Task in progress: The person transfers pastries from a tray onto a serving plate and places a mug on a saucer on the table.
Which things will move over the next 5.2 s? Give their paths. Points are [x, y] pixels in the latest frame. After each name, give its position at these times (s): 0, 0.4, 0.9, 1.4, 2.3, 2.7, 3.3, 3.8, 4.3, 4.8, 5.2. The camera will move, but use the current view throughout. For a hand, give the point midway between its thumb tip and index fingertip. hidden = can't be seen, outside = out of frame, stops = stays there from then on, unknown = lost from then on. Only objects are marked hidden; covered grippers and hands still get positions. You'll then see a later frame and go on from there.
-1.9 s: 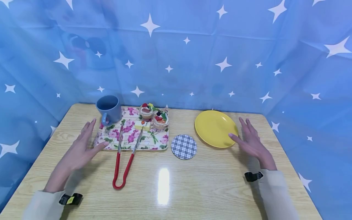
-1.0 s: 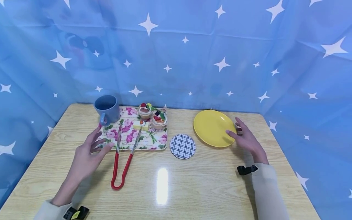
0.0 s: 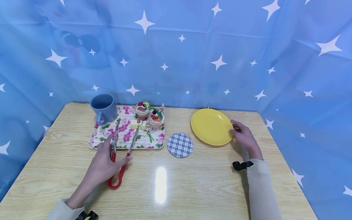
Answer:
metal tongs with red handles: [129, 153] [128, 154] [127, 153] [125, 153] [126, 148] [127, 146] [129, 146] [128, 145] [127, 144] [128, 142] [129, 141]

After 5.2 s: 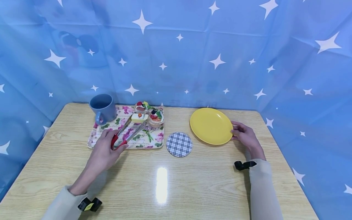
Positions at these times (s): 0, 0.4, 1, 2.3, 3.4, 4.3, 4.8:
metal tongs with red handles: [128, 141] [129, 138] [133, 137] [146, 133] [159, 131] [170, 133] [177, 135]
rectangular yellow and white cake slice: [140, 118] [142, 116] [146, 114] [159, 111] [172, 112] [184, 115] [191, 117]
left hand: [127, 138] [128, 136] [133, 134] [146, 130] [161, 128] [172, 131] [179, 133]

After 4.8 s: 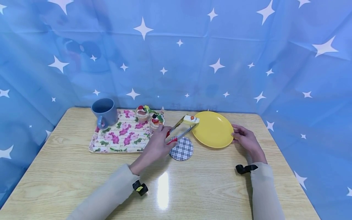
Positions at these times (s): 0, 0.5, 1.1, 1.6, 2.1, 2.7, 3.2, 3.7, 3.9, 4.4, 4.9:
metal tongs with red handles: [178, 138] [183, 138] [187, 135] [191, 133] [194, 132] [198, 130] stops
rectangular yellow and white cake slice: [191, 120] [196, 121] [199, 119] [202, 118] [205, 117] [209, 115] stops
left hand: [179, 135] [184, 135] [189, 133] [192, 130] [195, 129] [200, 127] stops

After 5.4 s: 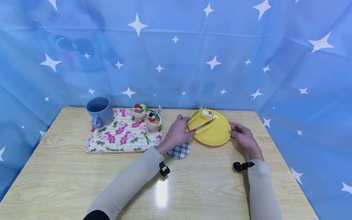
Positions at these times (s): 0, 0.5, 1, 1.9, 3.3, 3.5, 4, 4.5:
metal tongs with red handles: [196, 129] [194, 130] [190, 131] [183, 133] [165, 134] [163, 133] [157, 131] [151, 131]
left hand: [197, 126] [194, 126] [192, 128] [184, 129] [166, 128] [163, 128] [157, 126] [152, 126]

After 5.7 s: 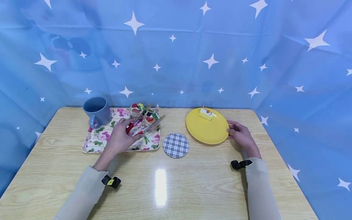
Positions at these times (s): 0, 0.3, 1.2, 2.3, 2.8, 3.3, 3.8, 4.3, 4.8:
round cupcake with red, green and black fruit: [152, 119] [152, 119] [152, 119] [152, 119] [152, 118] [152, 118] [154, 118] [157, 117] [162, 117]

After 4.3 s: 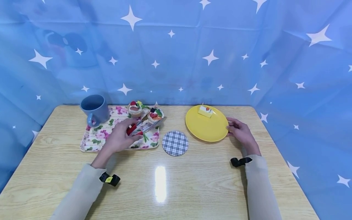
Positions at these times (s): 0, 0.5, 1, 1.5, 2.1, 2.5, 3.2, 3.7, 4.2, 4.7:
metal tongs with red handles: [144, 131] [148, 131] [154, 130] [160, 130] [168, 129] [173, 129] [181, 131] [188, 130] [193, 130] [198, 130]
round cupcake with red, green and black fruit: [156, 116] [161, 115] [166, 115] [173, 115] [181, 114] [186, 114] [195, 117] [201, 116] [207, 117] [211, 119]
left hand: [145, 128] [149, 128] [155, 127] [162, 127] [170, 126] [175, 126] [184, 128] [190, 127] [195, 127] [200, 127]

